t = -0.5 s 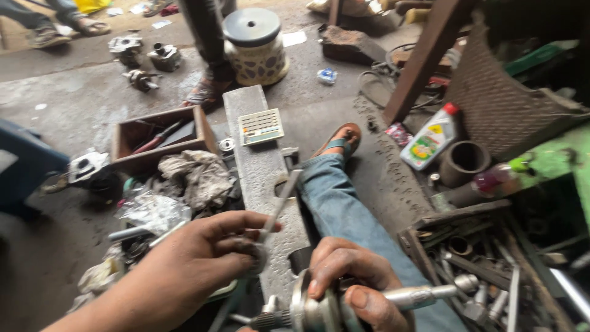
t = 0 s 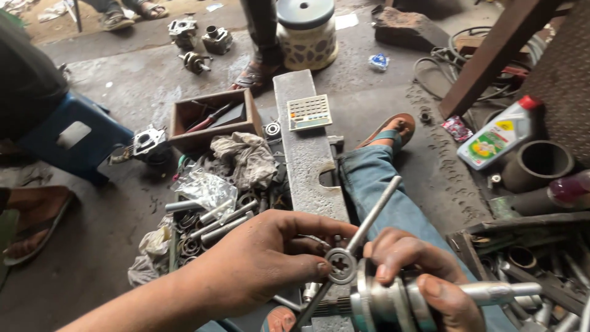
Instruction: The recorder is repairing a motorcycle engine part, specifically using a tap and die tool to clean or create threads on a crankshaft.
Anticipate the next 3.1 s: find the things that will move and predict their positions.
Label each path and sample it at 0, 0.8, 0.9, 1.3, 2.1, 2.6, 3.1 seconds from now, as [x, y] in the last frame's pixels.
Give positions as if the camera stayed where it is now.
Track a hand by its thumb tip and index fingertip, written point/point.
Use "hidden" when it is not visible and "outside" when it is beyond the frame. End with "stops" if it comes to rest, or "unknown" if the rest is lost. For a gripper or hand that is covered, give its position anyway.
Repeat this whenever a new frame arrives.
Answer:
round threading die in two-handled holder: [340, 266] [332, 252] [314, 237] [289, 253] [253, 263] [268, 287] [279, 287]
steel crankshaft with long splined shaft: [395, 301] [393, 291] [390, 292] [394, 296] [336, 255] [353, 291] [363, 298]
left hand: [329, 272]/[356, 241] [325, 262]/[348, 233] [318, 253]/[342, 226] [315, 258]/[327, 269] [292, 274]/[290, 256] [305, 314]/[298, 284] [312, 313]/[317, 283]
right hand: [430, 285]/[386, 281] [433, 269]/[393, 266] [430, 271]/[390, 265] [435, 270]/[388, 258] [374, 232]/[338, 212] [404, 281]/[346, 241] [406, 300]/[349, 253]

